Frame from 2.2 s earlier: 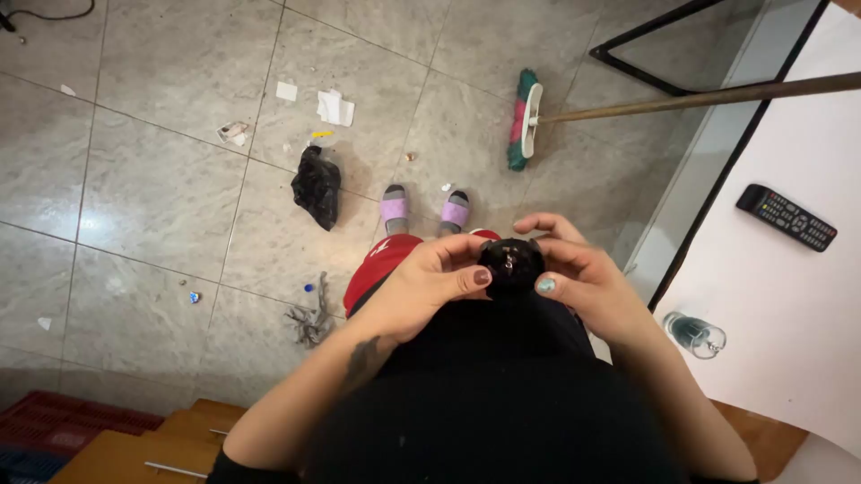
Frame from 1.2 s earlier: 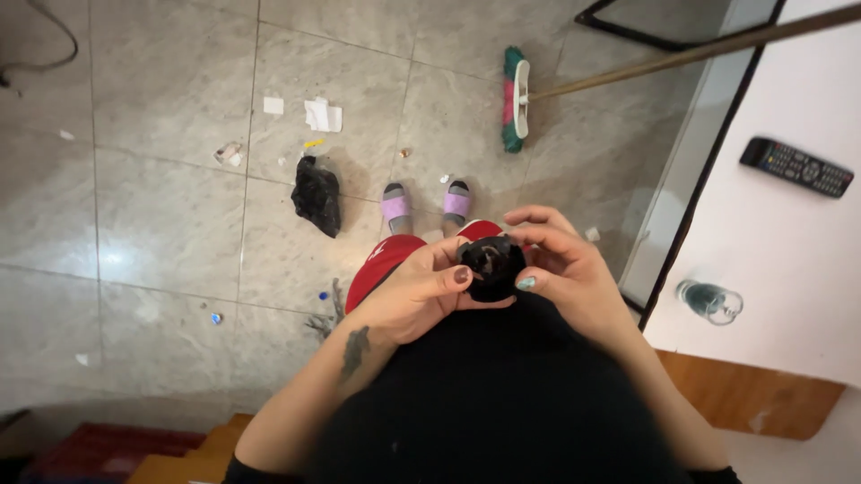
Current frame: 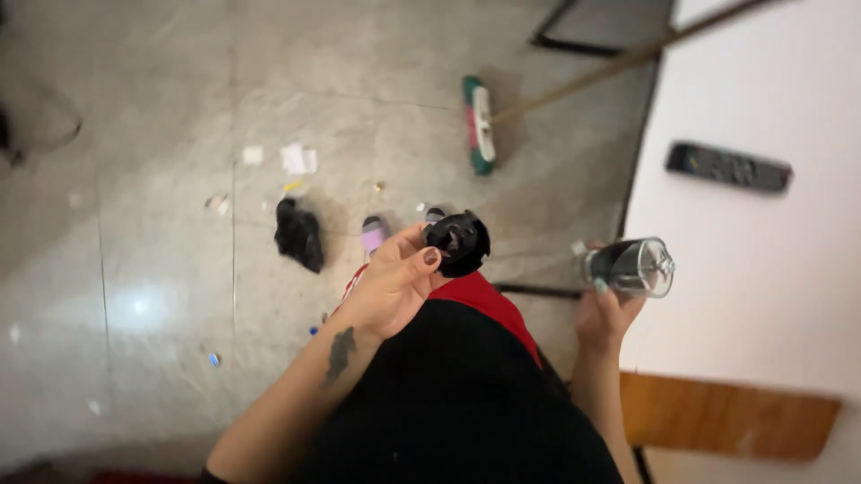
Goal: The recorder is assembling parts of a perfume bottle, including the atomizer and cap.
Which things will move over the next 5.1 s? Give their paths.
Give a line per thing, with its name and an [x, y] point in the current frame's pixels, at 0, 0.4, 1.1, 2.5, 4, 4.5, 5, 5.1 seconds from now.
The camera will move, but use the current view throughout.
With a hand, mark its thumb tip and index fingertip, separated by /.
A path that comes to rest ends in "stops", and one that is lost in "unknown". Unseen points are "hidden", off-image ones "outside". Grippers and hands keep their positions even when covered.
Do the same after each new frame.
black plastic atomizer housing with tube: [457, 243] [268, 327] outside outside outside outside outside outside
clear glass perfume bottle: [630, 266] [333, 351] outside outside outside outside [198, 447] [190, 460]
left hand: [435, 254]/[449, 232] [273, 371]/[261, 335] outside outside outside outside outside outside
right hand: [601, 284]/[637, 244] [389, 375]/[368, 259] outside/[145, 449] outside/[77, 479] outside/[169, 440] [204, 468]/[206, 385] [275, 433]/[236, 376] [262, 445]/[224, 377]

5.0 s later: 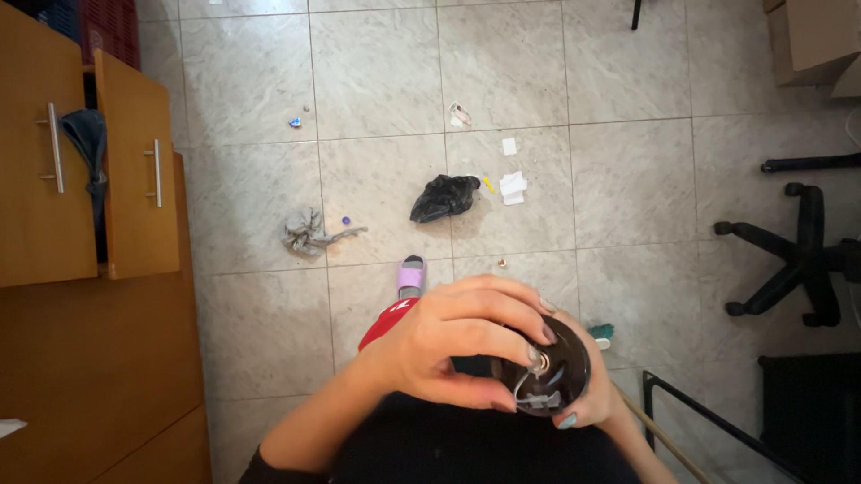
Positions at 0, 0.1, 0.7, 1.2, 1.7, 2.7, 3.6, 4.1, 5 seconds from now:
black plastic atomizer housing with tube: [546, 370] [545, 374] [533, 340] [515, 317] [520, 335] [523, 286] [530, 262] [416, 248] [495, 239]
clear glass perfume bottle: [562, 366] [563, 370] [548, 344] [543, 343] [543, 341] [483, 297] [497, 286] [411, 259] [489, 238]
left hand: [514, 405]/[528, 357] [514, 411]/[530, 361] [507, 370]/[527, 323] [514, 366]/[538, 262] [487, 417]/[512, 236] [501, 346]/[495, 265] [512, 321]/[493, 254] [430, 286]/[416, 220] [492, 260]/[495, 222]
right hand: [563, 417]/[531, 321] [566, 417]/[531, 312] [553, 393]/[548, 307] [532, 384]/[534, 287] [538, 395]/[539, 284] [517, 325]/[541, 272] [542, 285]/[556, 242] [626, 298]/[625, 270] [682, 346]/[679, 329]

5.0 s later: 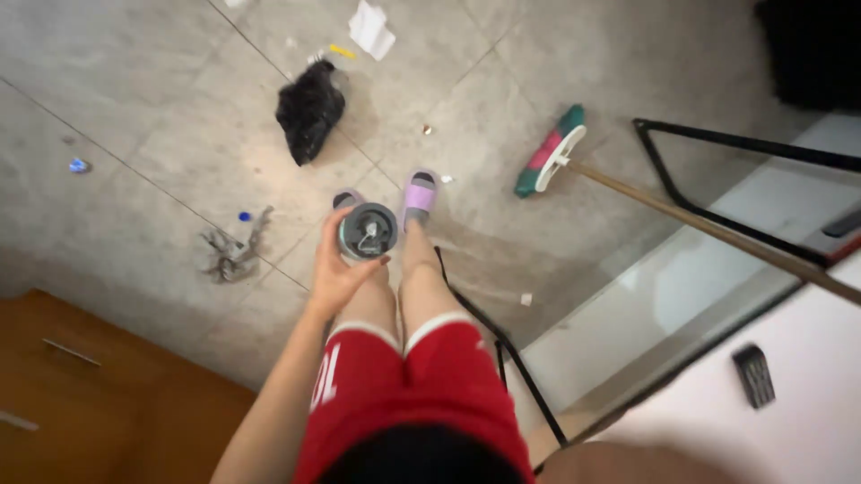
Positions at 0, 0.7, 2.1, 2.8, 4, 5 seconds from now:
black plastic atomizer housing with tube: [369, 231] [402, 149] outside outside outside outside
clear glass perfume bottle: [361, 238] [383, 151] outside outside outside outside
small shiny gold cap: [426, 129] [433, 137] outside outside outside outside
left hand: [386, 260]/[351, 209] [389, 167]/[382, 134] outside outside outside outside
right hand: [697, 408]/[681, 372] [438, 144]/[436, 132] outside outside outside outside

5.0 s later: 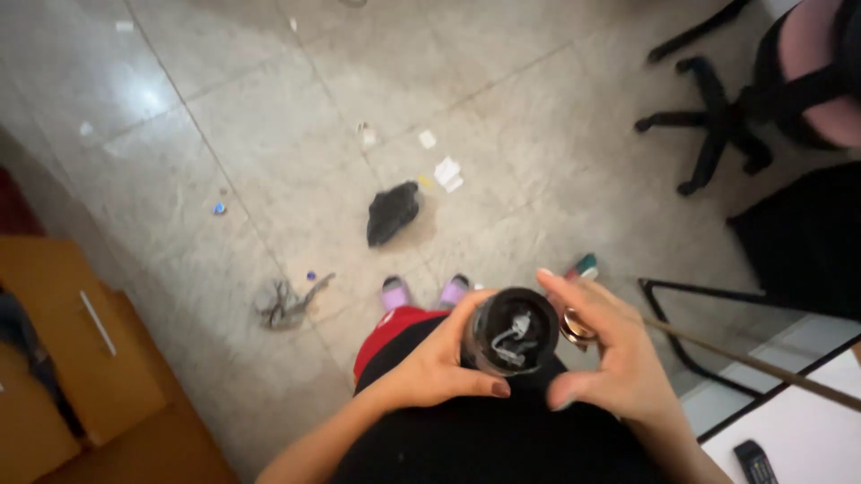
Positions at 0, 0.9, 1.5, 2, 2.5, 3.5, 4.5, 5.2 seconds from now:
black plastic atomizer housing with tube: [518, 331] [499, 369] [493, 371] [493, 369] [503, 359] [524, 385] [539, 392] [542, 396]
clear glass perfume bottle: [487, 336] [473, 376] [467, 377] [467, 375] [477, 366] [495, 382] [514, 394] [513, 396]
small shiny gold cap: [579, 327] [535, 323] [527, 321] [529, 319] [534, 314] hidden hidden hidden
left hand: [502, 394]/[508, 296] [473, 382]/[509, 335] [456, 383]/[508, 335] [462, 379]/[510, 342] [475, 373]/[504, 323] [518, 418]/[557, 363] [538, 430]/[566, 389] [536, 440]/[567, 380]
right hand: [554, 393]/[546, 280] [507, 419]/[492, 335] [506, 416]/[487, 334] [508, 416]/[489, 335] [515, 403]/[497, 329] [545, 396]/[535, 378] [571, 418]/[557, 388] [564, 405]/[560, 390]

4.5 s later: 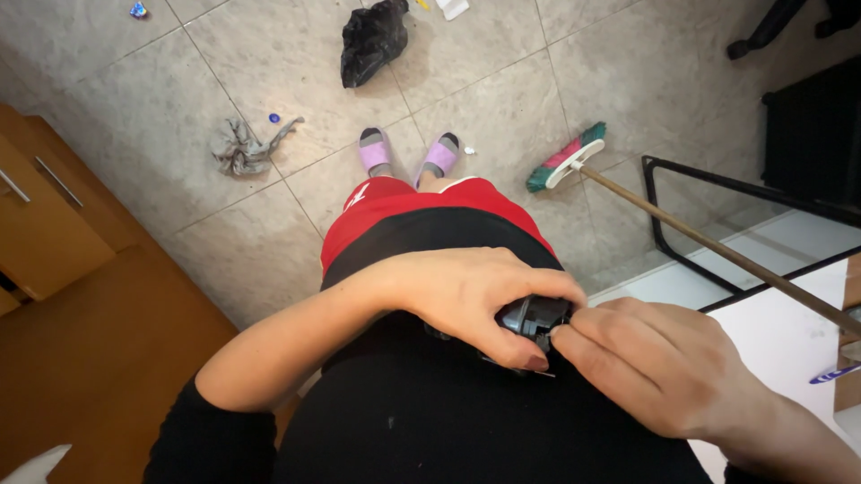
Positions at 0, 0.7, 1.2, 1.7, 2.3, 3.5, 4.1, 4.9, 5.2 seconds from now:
black plastic atomizer housing with tube: [542, 325] [545, 332] [544, 335] [523, 347] [506, 314] outside [661, 458] [675, 481] [633, 442]
clear glass perfume bottle: [509, 320] [507, 324] [507, 323] [501, 324] [506, 303] outside [665, 452] hidden hidden
small shiny gold cap: hidden hidden hidden [620, 305] [613, 248] [558, 401] [558, 401] [558, 401] hidden
left hand: [533, 372]/[575, 321] [528, 383]/[580, 311] [526, 387]/[570, 313] [475, 401]/[562, 336] [451, 330]/[531, 298] outside/[577, 471] [654, 442]/[637, 435] [668, 480]/outside [631, 442]/[636, 452]
right hand: [577, 362]/[570, 331] [571, 346]/[574, 333] [568, 339]/[573, 335] [569, 316]/[555, 286] [597, 242]/[626, 217] outside [638, 468]/[724, 480] outside [621, 437]/[637, 451]

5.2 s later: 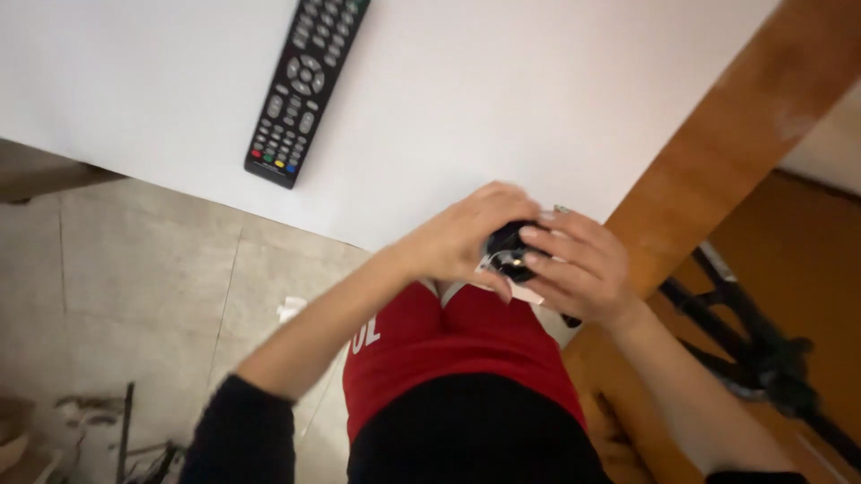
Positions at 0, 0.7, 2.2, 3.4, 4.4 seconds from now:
black plastic atomizer housing with tube: [515, 251] [501, 243] [490, 227] [488, 228] [480, 231]
clear glass perfume bottle: hidden [488, 211] [472, 202] [474, 205] [465, 205]
left hand: [510, 302]/[537, 213] [468, 262]/[467, 183] [470, 240]/[457, 230] [477, 237]/[459, 229] [467, 247]/[454, 232]
right hand: [519, 275]/[528, 257] [482, 272]/[505, 247] [484, 234]/[489, 233] [490, 239]/[488, 239] [482, 240]/[487, 240]

